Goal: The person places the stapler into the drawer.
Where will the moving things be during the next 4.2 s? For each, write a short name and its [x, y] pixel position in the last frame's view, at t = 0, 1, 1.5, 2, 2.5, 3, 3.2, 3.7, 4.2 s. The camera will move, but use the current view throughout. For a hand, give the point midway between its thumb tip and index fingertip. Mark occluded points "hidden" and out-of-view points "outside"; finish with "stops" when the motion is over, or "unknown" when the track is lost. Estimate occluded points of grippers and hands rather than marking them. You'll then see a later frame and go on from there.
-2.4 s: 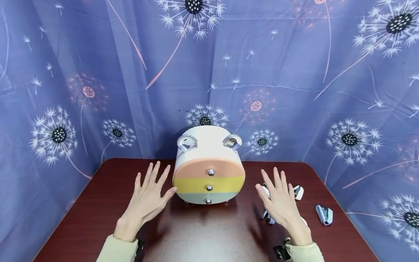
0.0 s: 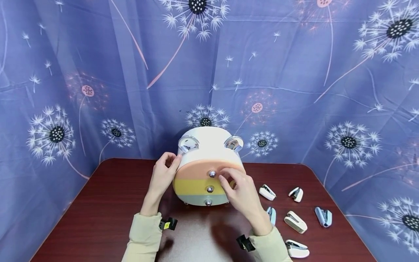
peach drawer with silver knob: [209, 170] [209, 170] [210, 172] [210, 177] [211, 183] [211, 188] [212, 191] stops
right hand: [221, 176] [213, 174] [214, 179] [214, 187] [214, 196] [215, 205] [216, 209] [216, 214] [234, 223]

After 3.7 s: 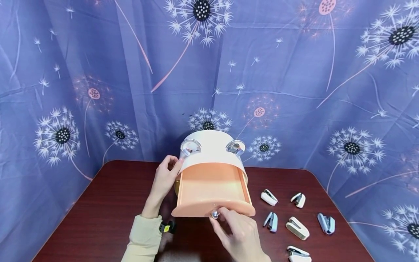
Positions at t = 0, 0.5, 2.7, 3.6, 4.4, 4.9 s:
white mini stapler: [299, 255] [299, 255] hidden [278, 194] [245, 177] [220, 176]
right hand: [217, 216] [235, 226] unknown

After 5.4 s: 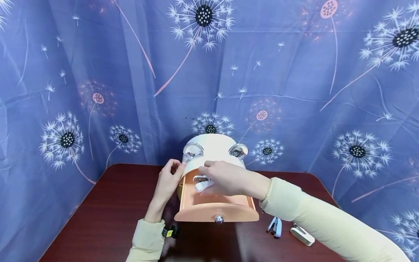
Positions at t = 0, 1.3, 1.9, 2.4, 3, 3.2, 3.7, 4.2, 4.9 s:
white mini stapler: [204, 183] [200, 191] stops
right hand: [205, 187] [202, 189] [228, 180] [260, 179] [291, 203] [296, 209] [306, 223] [303, 233] [308, 229]

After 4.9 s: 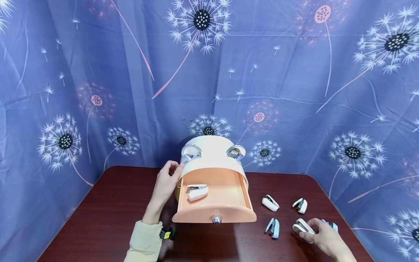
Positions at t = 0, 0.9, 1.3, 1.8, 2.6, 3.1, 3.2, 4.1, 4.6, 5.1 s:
cream mini stapler: [304, 229] [306, 213] [293, 205] [259, 189] [226, 190] [218, 192] [216, 191] [213, 190] stops
right hand: [305, 230] [305, 215] [292, 206] [258, 192] [229, 192] [223, 193] [221, 191] [216, 188] [234, 182] [254, 186]

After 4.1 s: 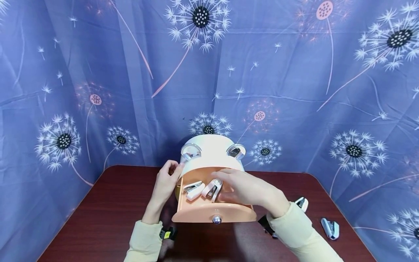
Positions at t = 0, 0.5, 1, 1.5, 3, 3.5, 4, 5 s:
light blue mini stapler: [273, 227] [273, 227] [273, 227] [273, 227] [274, 227] [273, 226] [275, 211] [251, 187]
right hand: [216, 188] [234, 182] [254, 185] [267, 204] [275, 230] [273, 227] [273, 212] [251, 188]

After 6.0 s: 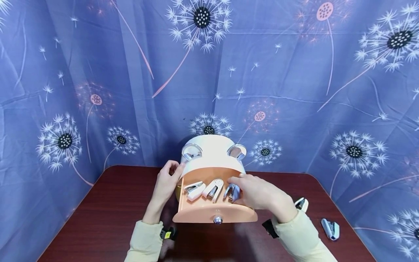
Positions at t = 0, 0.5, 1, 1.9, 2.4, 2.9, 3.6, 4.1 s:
peach drawer with silver knob: [215, 202] [215, 202] [215, 202] [214, 201] [214, 201] [214, 192] [212, 180] [212, 177]
right hand: [232, 194] [231, 191] [238, 186] [220, 220] [218, 222] [217, 208] [215, 186] [215, 182]

